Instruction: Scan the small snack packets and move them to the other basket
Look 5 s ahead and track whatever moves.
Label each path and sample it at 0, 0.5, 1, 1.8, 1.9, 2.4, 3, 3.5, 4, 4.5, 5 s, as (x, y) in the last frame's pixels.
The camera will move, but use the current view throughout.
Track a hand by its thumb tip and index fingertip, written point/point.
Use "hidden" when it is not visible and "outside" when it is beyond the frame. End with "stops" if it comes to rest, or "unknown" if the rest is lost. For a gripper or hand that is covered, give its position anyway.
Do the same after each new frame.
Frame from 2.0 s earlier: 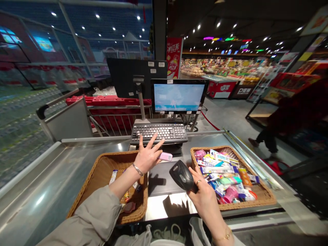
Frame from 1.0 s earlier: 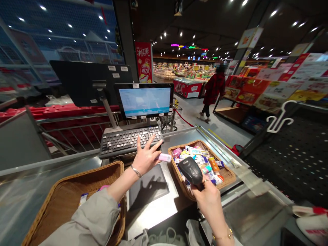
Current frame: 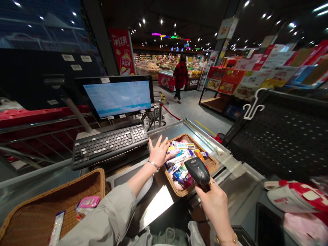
black handheld barcode scanner: (198, 171) (168, 170) (126, 194) (95, 213) (94, 212) (98, 207) (100, 204) (103, 203) (107, 200) (106, 198) (111, 193)
bright pink snack packet: (89, 203) (89, 203) (89, 203) (89, 203) (89, 203) (91, 210) (87, 213) (83, 212) (84, 214) (74, 212) (77, 197)
left hand: (171, 153)/(172, 145) (135, 162)/(136, 153) (68, 211)/(71, 199) (71, 225)/(76, 208) (76, 221)/(81, 207) (88, 217)/(91, 205) (83, 216)/(82, 212) (81, 224)/(78, 210) (80, 226)/(83, 213) (71, 216)/(73, 215) (72, 204)/(75, 199)
right hand: (197, 183)/(199, 177) (169, 182)/(170, 174) (134, 203)/(131, 185) (102, 220)/(103, 212) (102, 219)/(102, 211) (104, 214)/(106, 208) (106, 211)/(108, 205) (110, 209)/(110, 203) (114, 205)/(114, 199) (113, 203)/(113, 198) (120, 200)/(118, 195)

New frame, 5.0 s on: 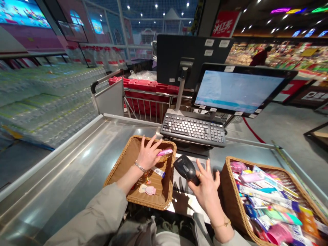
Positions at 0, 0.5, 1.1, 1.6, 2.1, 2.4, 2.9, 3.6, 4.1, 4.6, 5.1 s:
black handheld barcode scanner: (186, 168) (199, 170) (211, 172) (212, 173) (216, 174) (228, 178) (261, 188) (321, 218) outside outside (294, 199)
bright pink snack packet: (165, 152) (181, 151) (192, 152) (192, 152) (195, 152) (203, 153) (220, 158) (244, 164) (269, 173) (265, 174) (265, 174)
left hand: (161, 154)/(162, 152) (178, 154)/(179, 151) (191, 155)/(191, 152) (192, 154)/(192, 152) (195, 155)/(196, 152) (204, 156)/(205, 153) (223, 161)/(225, 158) (247, 173)/(250, 171) (276, 183)/(280, 181) (271, 177)/(277, 169) (237, 165)/(242, 158)
right hand: (192, 180)/(190, 174) (207, 185)/(205, 178) (219, 189)/(216, 180) (220, 190)/(217, 179) (223, 191)/(220, 182) (233, 194)/(230, 185) (261, 203)/(261, 194) (313, 229)/(316, 224) outside (325, 231)/outside (286, 208)/(290, 205)

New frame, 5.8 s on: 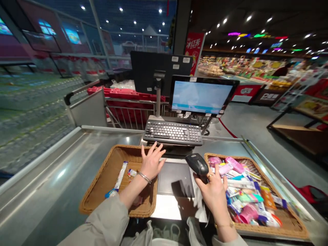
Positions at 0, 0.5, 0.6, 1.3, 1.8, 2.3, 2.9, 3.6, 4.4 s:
black handheld barcode scanner: (197, 165) (170, 167) (168, 168) (163, 170) (164, 168) (166, 168) (170, 168) (173, 171) (170, 175)
white and purple stick packet: (134, 173) (134, 173) (134, 173) (134, 173) (140, 175) (140, 175) (136, 172) (142, 162) (148, 162)
left hand: (165, 158)/(167, 151) (138, 167)/(140, 160) (136, 168)/(139, 161) (135, 178)/(138, 174) (137, 173)/(137, 175) (137, 172)/(138, 174) (129, 176)/(131, 173) (131, 167)/(134, 162) (139, 165)/(142, 160)
right hand: (196, 176)/(197, 172) (172, 178)/(172, 172) (169, 179)/(169, 173) (163, 179)/(165, 175) (164, 177)/(165, 173) (167, 178)/(168, 174) (173, 179)/(171, 174) (179, 183)/(177, 182) (176, 187)/(174, 183)

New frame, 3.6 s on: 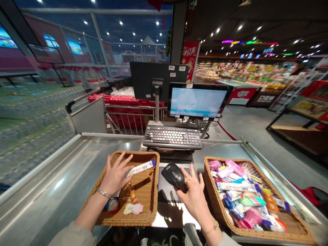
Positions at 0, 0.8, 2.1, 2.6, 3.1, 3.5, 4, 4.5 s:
black handheld barcode scanner: (173, 176) (171, 180) (191, 176) (212, 179) (238, 186) (265, 197) (277, 205) (250, 187)
white and purple stick packet: (142, 167) (137, 174) (187, 167) (225, 166) (259, 169) (273, 170) (276, 173) hidden
left hand: (131, 173)/(134, 168) (140, 171)/(143, 166) (159, 167)/(161, 162) (177, 165)/(180, 161) (201, 166)/(202, 163) (220, 171)/(221, 167) (239, 171)/(240, 163) (212, 166)/(212, 157)
right hand: (179, 188)/(178, 188) (177, 193)/(174, 189) (197, 191)/(195, 185) (215, 194)/(212, 189) (237, 200)/(237, 194) (260, 207)/(265, 202) (271, 214)/(277, 212) (247, 197)/(249, 193)

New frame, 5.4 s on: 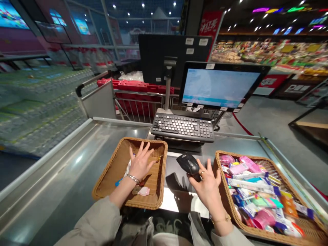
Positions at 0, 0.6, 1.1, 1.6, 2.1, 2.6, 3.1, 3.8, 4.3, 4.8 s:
black handheld barcode scanner: (188, 165) (176, 164) (176, 165) (181, 165) (183, 166) (186, 166) (187, 169) (193, 173) (192, 171) (182, 173)
orange striped candy tube: (140, 180) (140, 180) (140, 180) (141, 178) (150, 169) (152, 156) (145, 176) (146, 175) (144, 169) (151, 159)
left hand: (154, 160)/(154, 150) (137, 169)/(140, 160) (138, 177)/(141, 178) (141, 172)/(140, 175) (147, 168)/(149, 168) (147, 157)/(149, 154) (144, 174)/(143, 170) (144, 177)/(145, 174) (143, 168)/(143, 168) (146, 159)/(144, 158)
right hand: (190, 175)/(190, 170) (178, 173)/(179, 169) (177, 174)/(179, 171) (181, 175)/(183, 173) (184, 176)/(185, 173) (187, 178)/(187, 173) (189, 181)/(190, 176) (195, 185)/(195, 179) (194, 184)/(195, 178) (191, 185)/(189, 179)

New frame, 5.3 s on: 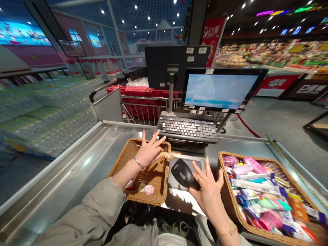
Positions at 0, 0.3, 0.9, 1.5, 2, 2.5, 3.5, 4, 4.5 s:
orange striped candy tube: (166, 155) (167, 155) (169, 155) (168, 160) (166, 163) stops
left hand: (163, 154)/(162, 153) (165, 153)/(165, 153) (166, 153)/(165, 152) (166, 158)/(163, 157) (164, 164)/(165, 160) (169, 160)/(162, 161) (164, 163)/(164, 158) (162, 162)/(164, 158) (162, 161)/(164, 159)
right hand: (194, 185)/(189, 176) (196, 186)/(191, 176) (196, 186)/(190, 176) (198, 187)/(193, 179) (199, 189)/(192, 180) (200, 189)/(193, 179) (198, 190)/(191, 180) (196, 189)/(190, 179) (195, 187)/(189, 177)

